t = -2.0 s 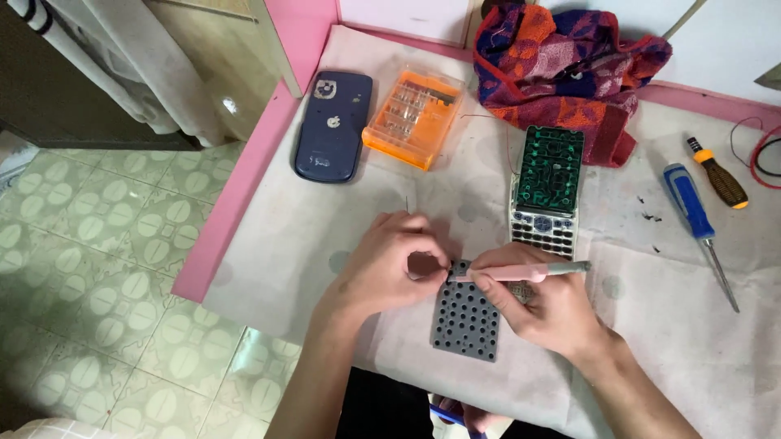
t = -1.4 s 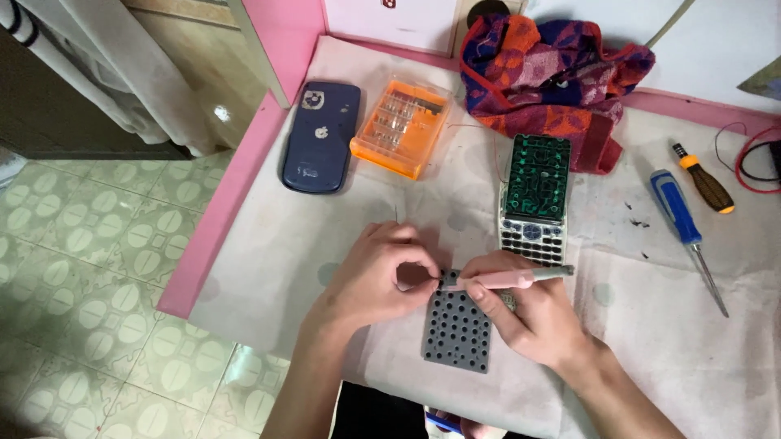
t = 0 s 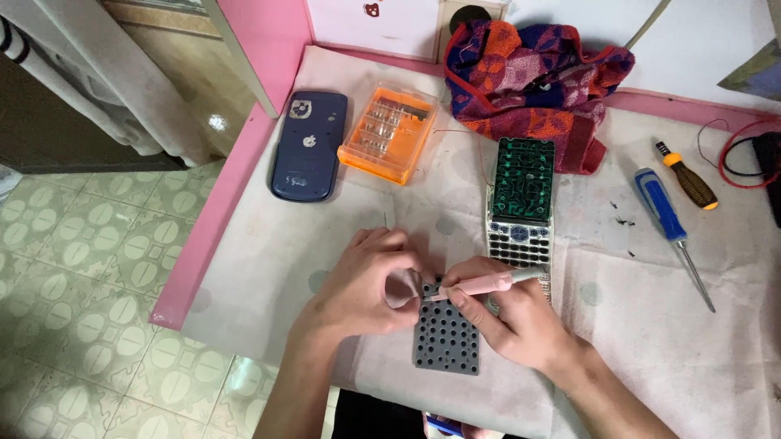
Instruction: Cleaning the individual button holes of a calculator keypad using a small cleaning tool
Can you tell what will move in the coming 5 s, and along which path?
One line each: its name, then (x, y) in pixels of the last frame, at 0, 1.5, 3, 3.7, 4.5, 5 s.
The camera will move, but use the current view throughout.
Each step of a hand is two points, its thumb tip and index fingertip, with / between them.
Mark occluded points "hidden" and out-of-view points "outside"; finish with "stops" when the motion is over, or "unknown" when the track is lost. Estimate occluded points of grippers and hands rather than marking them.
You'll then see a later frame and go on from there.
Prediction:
pink pen-shaped cleaning tool: (487, 284) (494, 279) (499, 275) (498, 280) (504, 278) (515, 273)
left hand: (414, 303)/(417, 290) (426, 297)/(419, 285) (426, 307)/(421, 275) (431, 309)/(430, 275) stops
right hand: (456, 296)/(449, 286) (461, 287)/(455, 286) (467, 283)/(459, 283) (464, 290)/(463, 293) (470, 289)/(465, 289) (480, 286)/(480, 288)

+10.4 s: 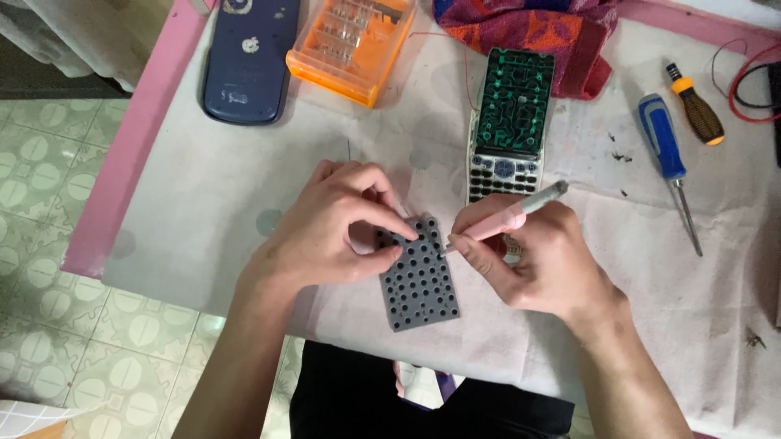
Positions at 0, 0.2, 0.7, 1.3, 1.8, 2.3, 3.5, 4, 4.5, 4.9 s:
pink pen-shaped cleaning tool: (504, 219) (500, 222) (498, 227) (497, 227) (487, 225) (488, 230) (479, 237) (479, 243) (478, 249) (485, 248)
right hand: (458, 234)/(451, 238) (455, 239)/(451, 244) (452, 240)/(456, 247) (448, 243)/(451, 250) (441, 243)/(444, 250) (441, 244)/(440, 250) (436, 253)/(433, 255) (433, 253)/(430, 252) (432, 257)/(432, 260) (433, 258)/(433, 264)

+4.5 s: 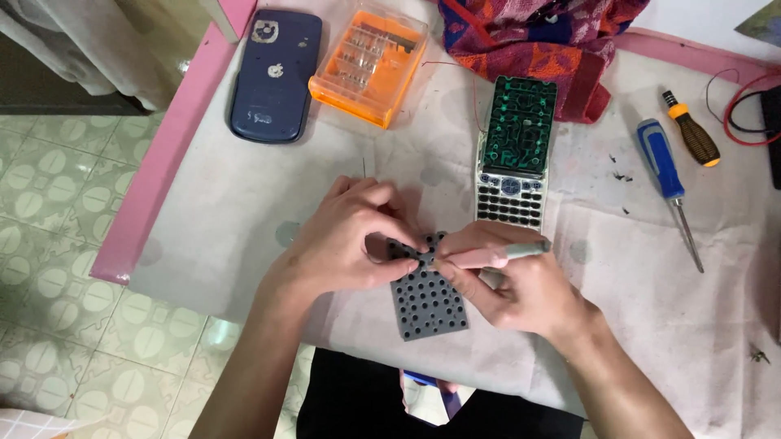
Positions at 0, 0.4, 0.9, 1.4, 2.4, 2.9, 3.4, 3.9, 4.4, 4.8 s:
pink pen-shaped cleaning tool: (488, 257) (495, 257) (486, 262) (488, 257) (486, 257) (473, 260) (476, 261) (465, 277) stops
left hand: (413, 269)/(420, 254) (414, 266)/(421, 250) (414, 268)/(421, 249) (412, 266)/(420, 250) (404, 264)/(396, 249) (407, 261)/(403, 241) (409, 258)/(387, 249) (412, 264)/(393, 246) stops
right hand: (445, 265)/(445, 268) (445, 266)/(446, 271) (440, 269)/(441, 274) (441, 267)/(447, 275) (433, 269)/(434, 272) (426, 273)/(427, 273) (432, 274)/(431, 275) (420, 281)/(412, 277) (420, 278)/(414, 276) (428, 289)/(423, 278)

